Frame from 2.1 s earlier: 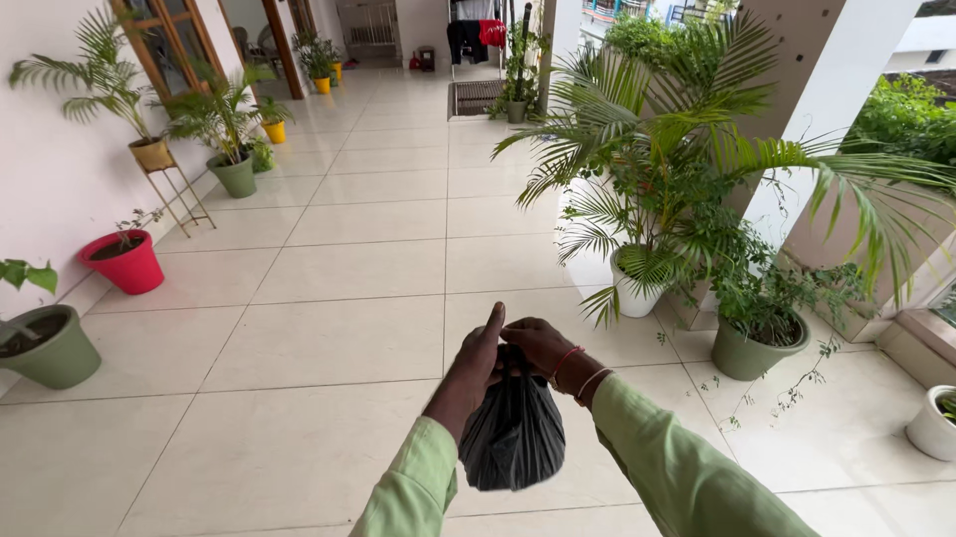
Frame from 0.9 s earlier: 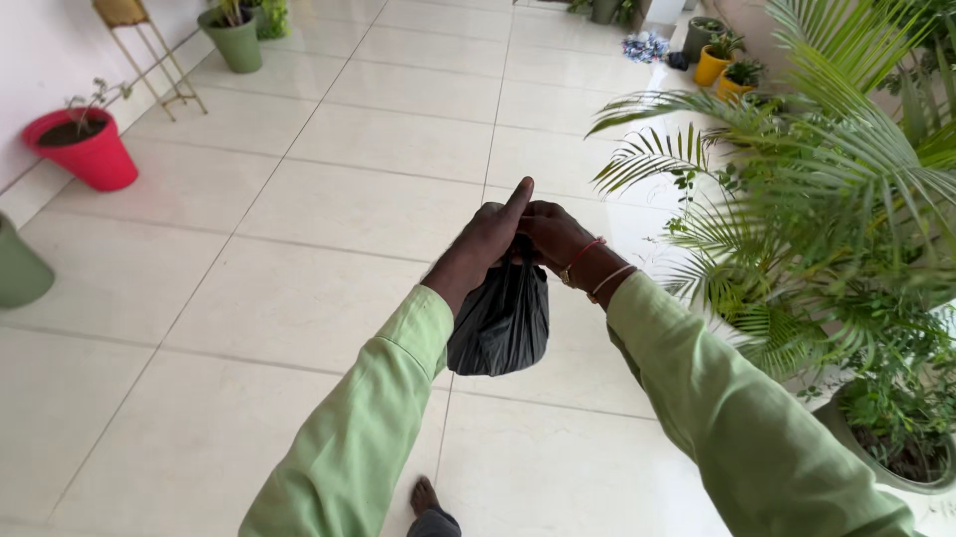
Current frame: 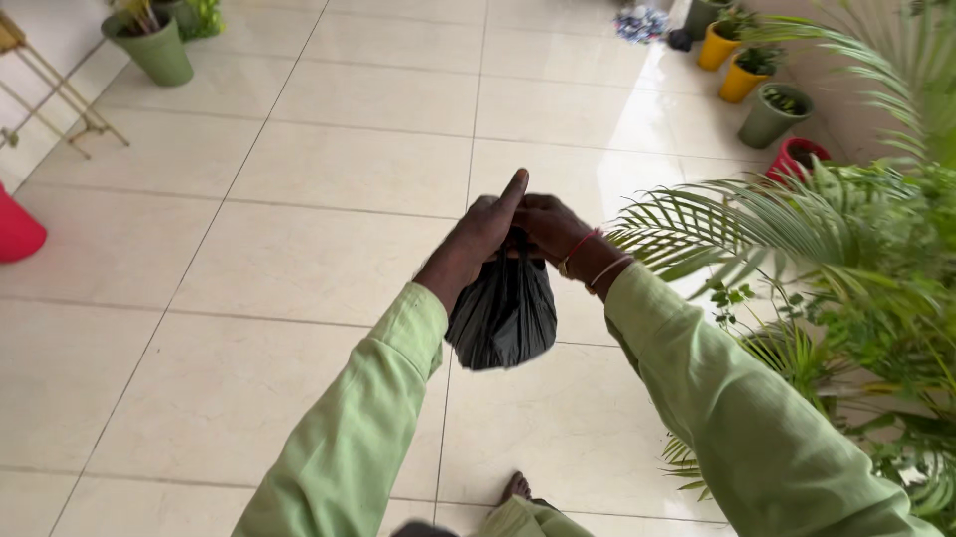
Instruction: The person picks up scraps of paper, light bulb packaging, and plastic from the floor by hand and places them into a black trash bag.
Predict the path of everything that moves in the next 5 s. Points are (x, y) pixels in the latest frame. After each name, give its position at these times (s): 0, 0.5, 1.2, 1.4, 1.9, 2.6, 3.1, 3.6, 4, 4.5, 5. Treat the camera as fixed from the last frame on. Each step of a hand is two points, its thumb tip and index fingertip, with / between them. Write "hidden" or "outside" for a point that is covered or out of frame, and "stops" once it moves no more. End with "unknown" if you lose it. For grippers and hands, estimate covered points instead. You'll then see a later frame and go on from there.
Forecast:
black trash bag: (503, 310) (505, 204) (551, 99) (557, 77) outside outside outside outside outside outside outside
left hand: (524, 166)/(528, 217) (532, 80)/(532, 131) (573, 10)/(571, 57) outside/(566, 19) outside outside outside outside outside outside outside
right hand: (503, 208)/(496, 214) (517, 118)/(512, 127) (573, 34)/(569, 48) (586, 7)/(580, 21) outside outside outside outside outside outside outside

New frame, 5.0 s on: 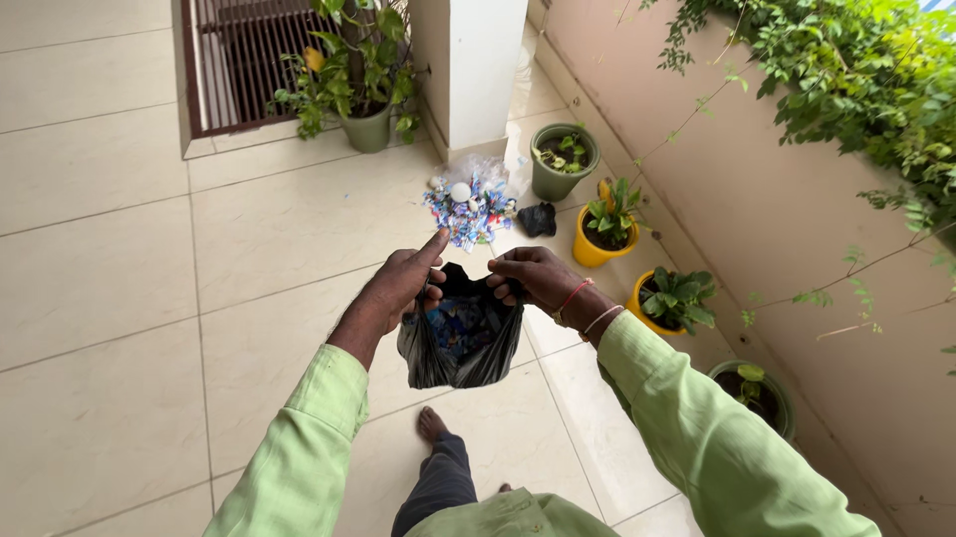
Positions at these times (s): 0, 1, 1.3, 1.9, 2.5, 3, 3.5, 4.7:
black trash bag: (460, 331) (476, 229) (449, 194) (439, 189) (443, 199) (449, 233) (452, 256) (427, 269)
left hand: (443, 231)/(442, 269) (455, 141)/(456, 183) (417, 120)/(424, 164) (409, 123)/(417, 165) (409, 162)/(418, 196) (412, 199)/(422, 227) (416, 236)/(428, 259) (409, 268)/(402, 279)
right hand: (494, 265)/(491, 271) (504, 170)/(502, 178) (465, 149)/(466, 160) (460, 153)/(460, 163) (468, 186)/(470, 197) (469, 229)/(470, 238) (469, 249)/(471, 257) (431, 236)/(427, 233)

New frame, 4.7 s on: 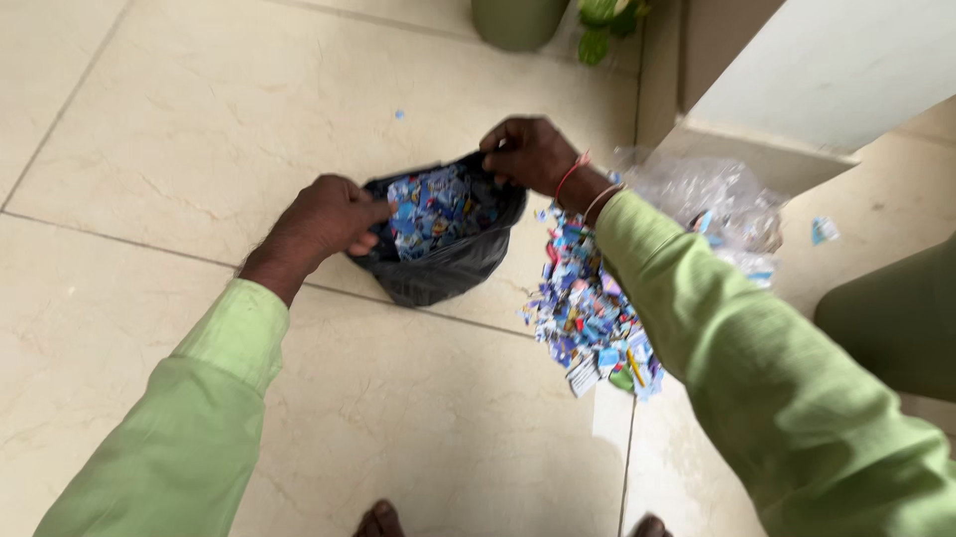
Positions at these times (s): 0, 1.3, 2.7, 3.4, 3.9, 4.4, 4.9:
black trash bag: (439, 228) (448, 244) (414, 317) (435, 214) (441, 231) (486, 298) (486, 298)
left hand: (392, 207)/(371, 224) (441, 196)/(428, 181) (426, 291)/(428, 262) (449, 262)/(464, 247) (516, 196)/(521, 183) (585, 230)/(591, 174) (440, 237)/(469, 182)
right hand: (487, 164)/(484, 153) (525, 188)/(517, 156) (476, 265)/(461, 236) (483, 192)/(469, 148) (553, 168)/(552, 146) (599, 204)/(610, 178) (432, 209)/(449, 182)

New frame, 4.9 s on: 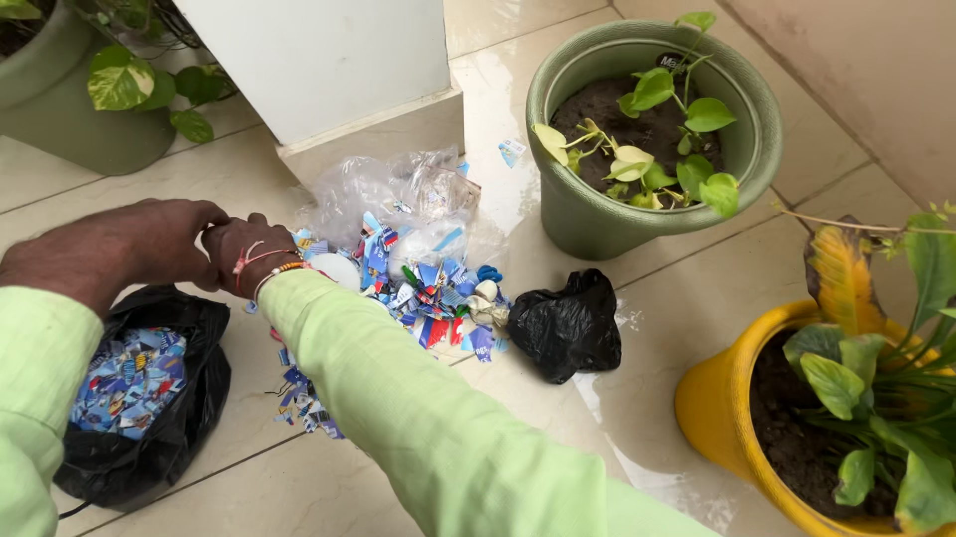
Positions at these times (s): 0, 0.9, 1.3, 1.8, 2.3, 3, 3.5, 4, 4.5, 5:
small crumpled black plastic bag: (568, 325) (568, 325) (568, 325) (568, 325) (665, 295) (626, 259) (554, 209) (419, 152) (291, 180) (314, 255)
left hand: (212, 290)/(222, 226) (473, 261)/(480, 205) (486, 261)/(474, 196) (637, 286)/(634, 232) (644, 341)/(637, 268) (620, 283)/(591, 228) (541, 223)/(531, 207) (414, 164)/(406, 147) (291, 197)/(288, 177) (314, 278)/(310, 267)
right hand: (215, 272)/(220, 240) (611, 237)/(605, 207) (645, 278)/(649, 227) (675, 308)/(711, 236) (650, 318)/(656, 250) (615, 258)/(616, 253) (540, 206)/(542, 199) (409, 144)/(411, 129) (302, 181)/(296, 159) (338, 265)/(317, 236)

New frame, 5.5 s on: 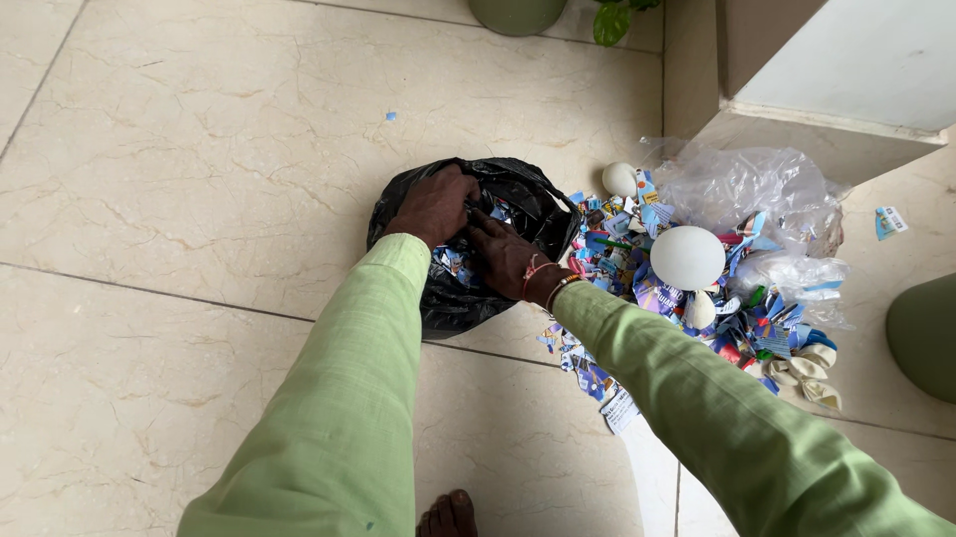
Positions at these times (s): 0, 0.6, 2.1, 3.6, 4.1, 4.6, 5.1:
small crumpled black plastic bag: (481, 213) (483, 211) (474, 147) stops
large white globe: (687, 258) (687, 258) (716, 210) (420, 183) (405, 198) (418, 182) (431, 164)
small white balloon: (699, 310) hidden (697, 251) (455, 209) (428, 225) (397, 242) (428, 221)
left hand: (462, 215)/(470, 200) (445, 223)/(456, 207) (666, 232)/(685, 180) (435, 184)/(426, 143) (374, 223)/(341, 212) (405, 228)/(387, 234) (512, 136)/(499, 144)
right hand: (469, 261)/(461, 221) (502, 224)/(499, 200) (668, 252)/(668, 234) (446, 230)/(441, 174) (422, 245)/(405, 190) (421, 250)/(396, 224) (485, 182)/(477, 162)

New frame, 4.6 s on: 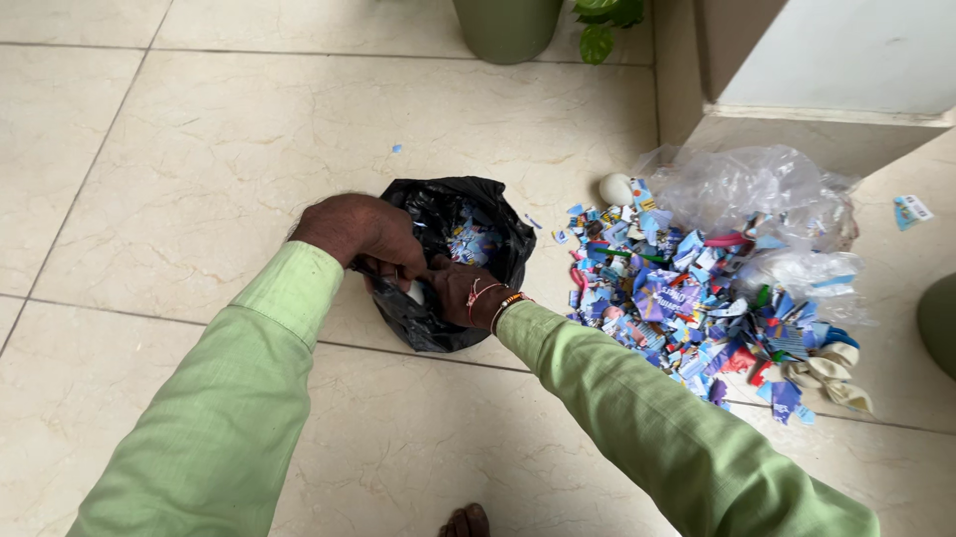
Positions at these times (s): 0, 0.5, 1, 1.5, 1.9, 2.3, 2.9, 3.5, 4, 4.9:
small white balloon: (417, 292) (437, 272) (437, 272) (437, 272) (437, 272) (437, 272) (437, 272) hidden hidden hidden
small white egg-shaped balloon: (615, 189) (615, 189) (615, 189) (615, 189) (625, 189) (633, 189) (700, 101) (715, 51) (579, 72) (499, 256)
left hand: (412, 283)/(399, 288) (504, 188)/(495, 196) (690, 111)/(666, 115) (621, 138)/(613, 123) (604, 178)/(596, 162) (623, 182)/(616, 186) (675, 92)/(663, 86) (676, 31)/(659, 32) (562, 40)/(548, 49) (501, 212)/(488, 212)
right hand: (445, 297)/(421, 275) (492, 230)/(483, 213) (706, 138)/(698, 143) (662, 151)/(658, 148) (645, 186)/(637, 173) (635, 198)/(636, 181) (689, 117)/(684, 93) (690, 69)/(682, 34) (568, 86)/(568, 43) (514, 276)/(496, 253)

